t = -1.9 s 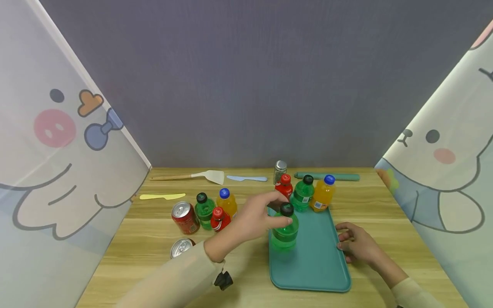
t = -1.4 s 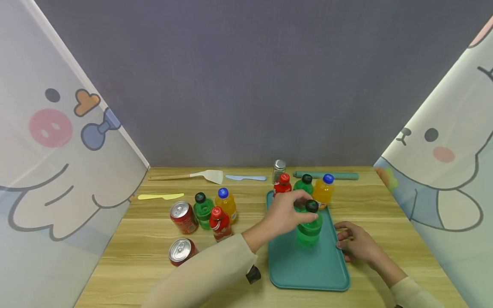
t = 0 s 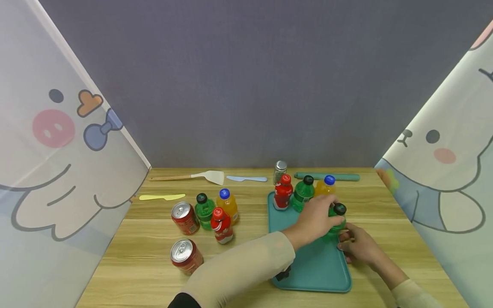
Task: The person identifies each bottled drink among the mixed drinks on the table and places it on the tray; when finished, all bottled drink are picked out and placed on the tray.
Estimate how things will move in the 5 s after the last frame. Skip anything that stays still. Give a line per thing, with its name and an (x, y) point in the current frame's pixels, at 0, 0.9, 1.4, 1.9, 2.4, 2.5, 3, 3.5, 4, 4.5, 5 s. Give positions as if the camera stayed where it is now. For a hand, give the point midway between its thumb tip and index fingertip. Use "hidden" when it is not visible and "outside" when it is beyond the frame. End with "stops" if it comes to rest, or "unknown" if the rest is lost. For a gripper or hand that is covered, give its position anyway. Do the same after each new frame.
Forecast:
left hand: (348, 215) (339, 219) (314, 222) (265, 213) (219, 212) (215, 214) (214, 219) (218, 221) (222, 225) stops
right hand: (342, 241) (342, 242) (342, 242) (342, 242) (342, 242) (342, 243) (344, 249) stops

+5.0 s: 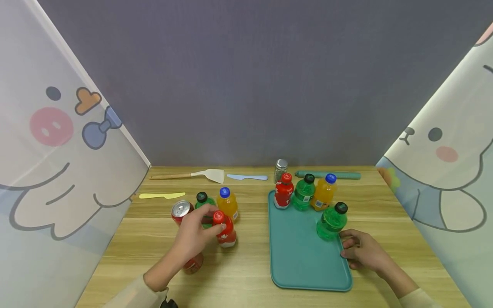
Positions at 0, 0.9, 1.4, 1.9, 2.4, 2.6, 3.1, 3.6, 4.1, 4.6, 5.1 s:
red cola bottle with red cap: (224, 229) (245, 221) (267, 216) (292, 218) (305, 221) (308, 223) (313, 223) stops
left hand: (220, 225) (243, 213) (270, 207) (298, 207) (314, 212) (318, 215) (324, 216) (323, 217) (313, 225) (277, 225) (237, 223)

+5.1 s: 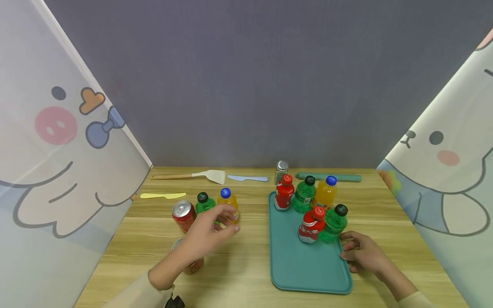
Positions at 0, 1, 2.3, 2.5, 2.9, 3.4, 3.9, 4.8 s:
green soda bottle with black cap: (205, 205) (205, 205) (207, 211) (206, 213) (205, 216) (213, 220) (240, 221) (286, 224)
left hand: (237, 223) (193, 200) (200, 208) (199, 210) (199, 213) (209, 216) (238, 216) (291, 217)

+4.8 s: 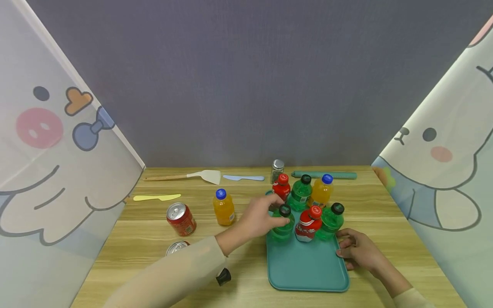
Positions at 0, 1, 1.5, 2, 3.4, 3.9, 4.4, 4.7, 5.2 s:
orange soda bottle with blue cap: (224, 208) (224, 208) (224, 208) (224, 208) (224, 207) (227, 211) (231, 220) (232, 225) (244, 237)
left hand: (288, 217) (291, 221) (281, 221) (246, 209) (221, 203) (225, 208) (230, 218) (233, 223) (246, 237)

